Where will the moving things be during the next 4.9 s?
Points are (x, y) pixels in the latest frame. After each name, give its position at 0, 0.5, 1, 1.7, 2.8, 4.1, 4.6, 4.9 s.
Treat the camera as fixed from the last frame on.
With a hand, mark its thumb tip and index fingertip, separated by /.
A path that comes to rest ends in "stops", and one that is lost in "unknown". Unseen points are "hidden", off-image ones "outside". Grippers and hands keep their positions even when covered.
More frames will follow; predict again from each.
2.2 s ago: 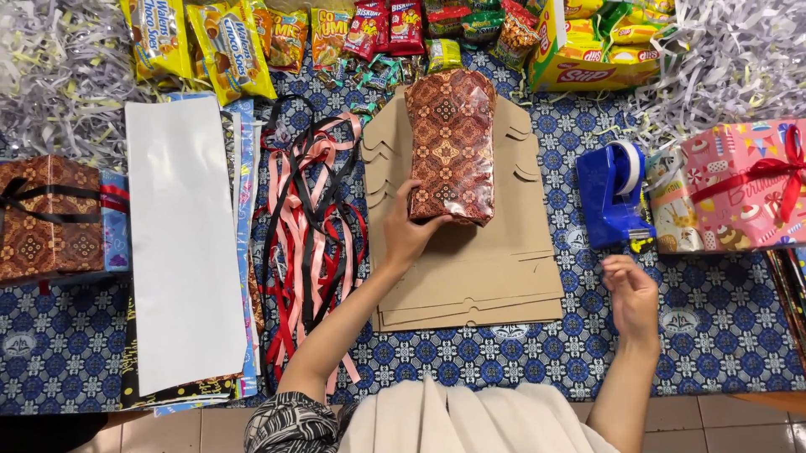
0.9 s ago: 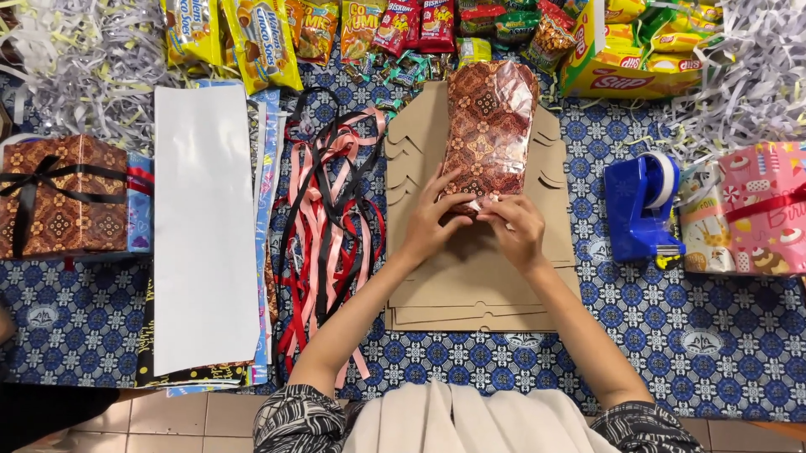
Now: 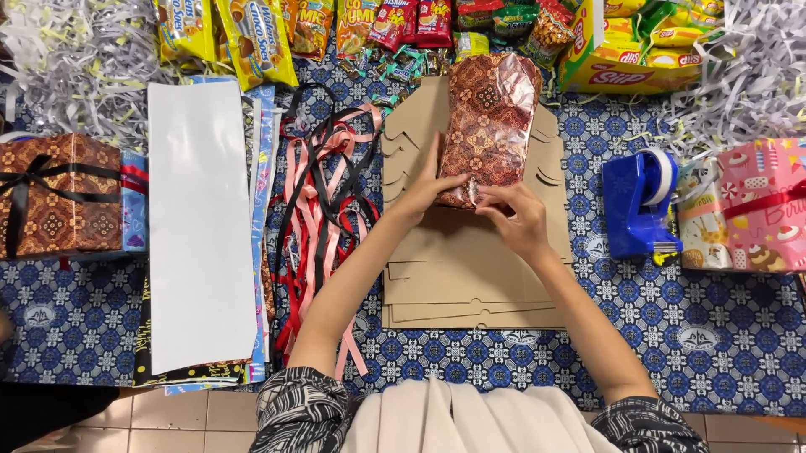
box wrapped in brown batik paper: (489, 130) (487, 125) (489, 123) (486, 124) (484, 125) (511, 139) (500, 189) (502, 189)
left hand: (471, 175)/(440, 133) (468, 160)/(443, 136) (478, 207)/(472, 191) (475, 202)/(471, 192) (476, 204)/(471, 192) (461, 193)/(456, 150) (471, 201)/(449, 151) (478, 207)/(466, 154)
right hand: (475, 206)/(481, 190) (480, 201)/(477, 199) (481, 198)/(496, 167) (487, 208)/(486, 204) (483, 196)/(518, 154) (514, 199)/(553, 143) (531, 172)/(537, 141) (565, 245)/(526, 238)

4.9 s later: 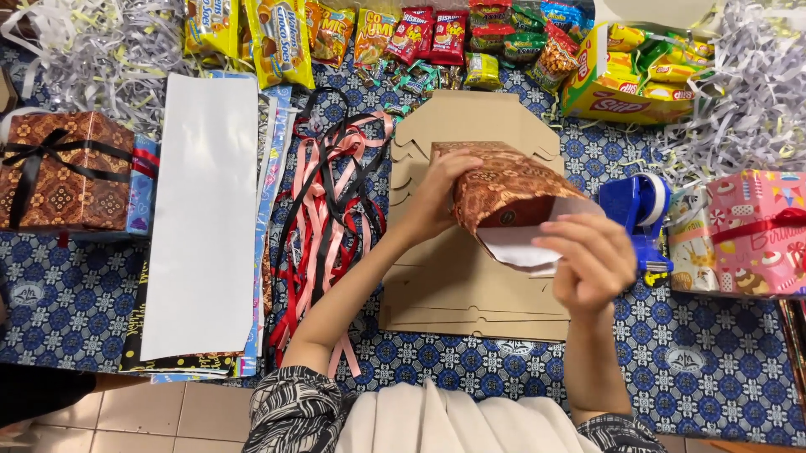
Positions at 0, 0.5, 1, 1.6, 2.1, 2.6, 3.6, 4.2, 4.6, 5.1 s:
box wrapped in brown batik paper: (510, 199) (520, 198) (517, 194) (493, 164) (493, 176) (498, 166) (496, 133) (491, 139) (511, 156) (509, 170)
left hand: (485, 215)/(479, 163) (483, 214)/(497, 173) (490, 217)/(488, 171) (462, 187)/(443, 141) (471, 186)/(447, 118) (476, 198)/(458, 120) (423, 172)/(417, 129) (436, 160)/(440, 114) (426, 199)/(421, 107) (479, 193)/(452, 120)
right hand: (571, 251)/(534, 242) (499, 228)/(504, 235) (486, 219)/(492, 225) (624, 177)/(639, 138) (500, 195)/(531, 144) (499, 195)/(534, 137) (512, 169)/(510, 157) (507, 168)/(520, 146) (514, 177)/(551, 129) (516, 214)/(551, 120)

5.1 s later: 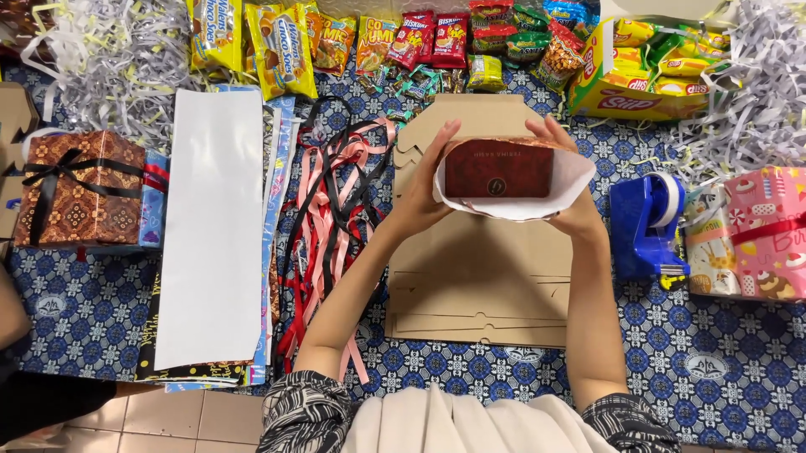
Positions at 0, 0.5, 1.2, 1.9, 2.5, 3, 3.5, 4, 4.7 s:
box wrapped in brown batik paper: (506, 174) (509, 161) (495, 172) (494, 190) (489, 191) (481, 174) (482, 174) (486, 177) (488, 179)
left hand: (478, 197)/(446, 124) (481, 197)/(460, 159) (466, 181)/(473, 162) (479, 201)/(478, 166) (481, 275)/(493, 231) (455, 219)/(450, 221) (431, 225)/(448, 201) (456, 233)/(467, 214) (446, 233)/(455, 231)
right hand: (514, 218)/(548, 121) (499, 177)/(543, 145) (496, 189)/(521, 159) (506, 215)/(519, 188) (497, 203)/(544, 193) (489, 194)/(533, 188) (492, 192)/(531, 189) (498, 192)/(538, 192) (499, 193)/(539, 193)

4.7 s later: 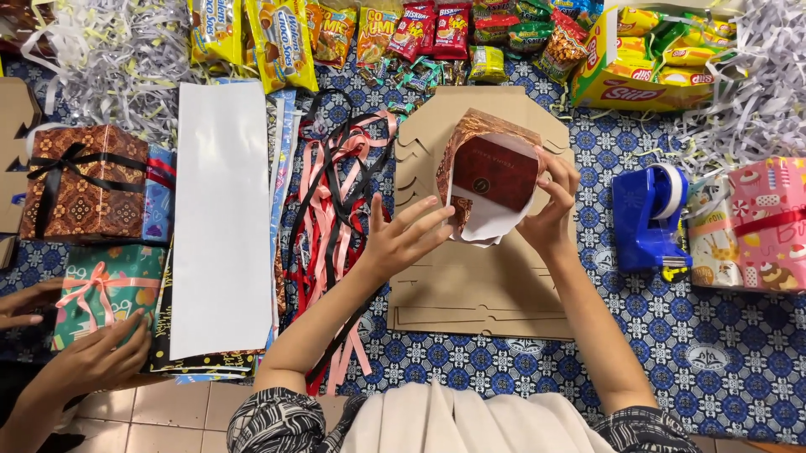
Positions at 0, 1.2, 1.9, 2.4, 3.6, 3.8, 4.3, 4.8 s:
box wrapped in brown batik paper: (489, 171) (500, 180) (486, 178) (486, 161) (469, 143) stops
left hand: (447, 225)/(456, 223) (462, 207)/(477, 180) (464, 197)/(479, 180) (470, 200)/(470, 195) (442, 191)/(444, 157) (432, 193)/(430, 136) (432, 196)/(431, 140) (437, 197)/(434, 141)
right hand: (500, 185)/(540, 185) (516, 189)/(553, 174) (505, 191)/(496, 186) (497, 201)/(503, 202) (461, 235)/(456, 224) (459, 235)/(460, 227) (443, 224)/(449, 218) (492, 247)/(484, 227)

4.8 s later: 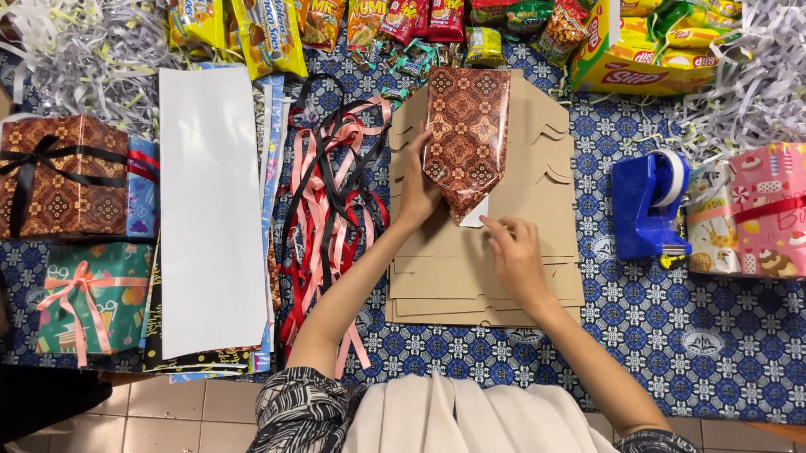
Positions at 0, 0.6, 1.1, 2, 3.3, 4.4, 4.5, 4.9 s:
left hand: (435, 188)/(431, 129) (432, 188)/(429, 130) (432, 187)/(430, 127) (461, 241)/(446, 216) (462, 246)/(462, 222) (435, 198)/(426, 181) (434, 193)/(421, 186) (435, 169)/(461, 159)
right hand: (492, 238)/(483, 218) (487, 205)/(488, 208) (482, 198)/(489, 196) (478, 215)/(481, 213) (492, 233)/(464, 222) (495, 220)/(482, 201) (502, 213)/(483, 197) (470, 215)/(470, 205)

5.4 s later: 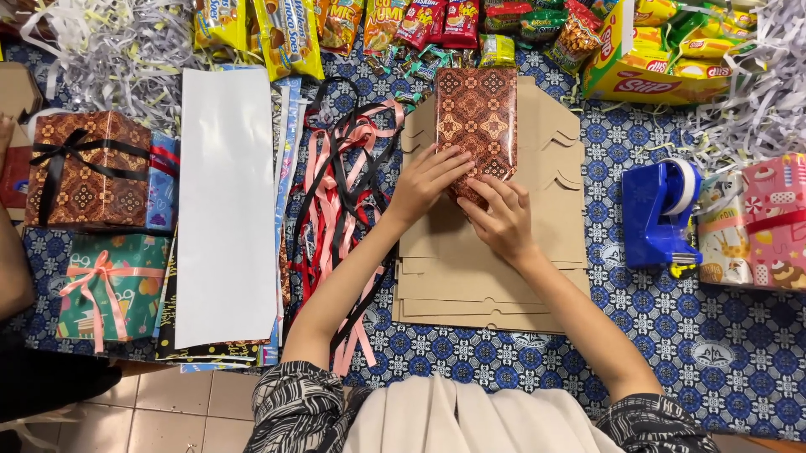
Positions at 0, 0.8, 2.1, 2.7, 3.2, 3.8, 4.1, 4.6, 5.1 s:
left hand: (457, 174)/(474, 163) (466, 202)/(484, 192) (472, 207)/(490, 204) (475, 194)/(487, 191) (475, 192)/(479, 193) (475, 189)/(484, 187) (456, 209)/(463, 184) (449, 222)/(468, 213) (469, 214)/(468, 204)
right hand: (467, 201)/(460, 202) (501, 195)/(489, 180) (505, 173)/(504, 176) (502, 173)/(500, 178) (494, 197)/(485, 201) (487, 211)/(477, 212) (493, 231)/(495, 229) (472, 222)/(482, 216) (475, 220)/(483, 214)

